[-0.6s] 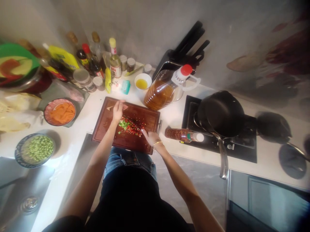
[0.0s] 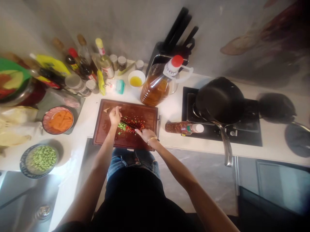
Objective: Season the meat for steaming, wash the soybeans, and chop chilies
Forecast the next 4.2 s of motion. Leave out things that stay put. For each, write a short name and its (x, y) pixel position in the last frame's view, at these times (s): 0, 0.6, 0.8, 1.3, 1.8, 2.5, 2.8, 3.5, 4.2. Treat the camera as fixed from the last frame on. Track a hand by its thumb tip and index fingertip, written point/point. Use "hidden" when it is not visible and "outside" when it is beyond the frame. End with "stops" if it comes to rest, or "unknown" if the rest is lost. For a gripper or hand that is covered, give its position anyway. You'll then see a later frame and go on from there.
black kitchen knife: (129, 126) (128, 122) (127, 125) (129, 127) (125, 130) (129, 133) (127, 128) (127, 126) (129, 125)
left hand: (118, 106)/(122, 108) (112, 107)/(116, 108) (113, 107)/(118, 109) (111, 113)/(116, 113) (107, 117)/(113, 115) (110, 120)/(116, 118) (105, 118)/(113, 115) (105, 114)/(113, 112) (108, 113)/(115, 112)

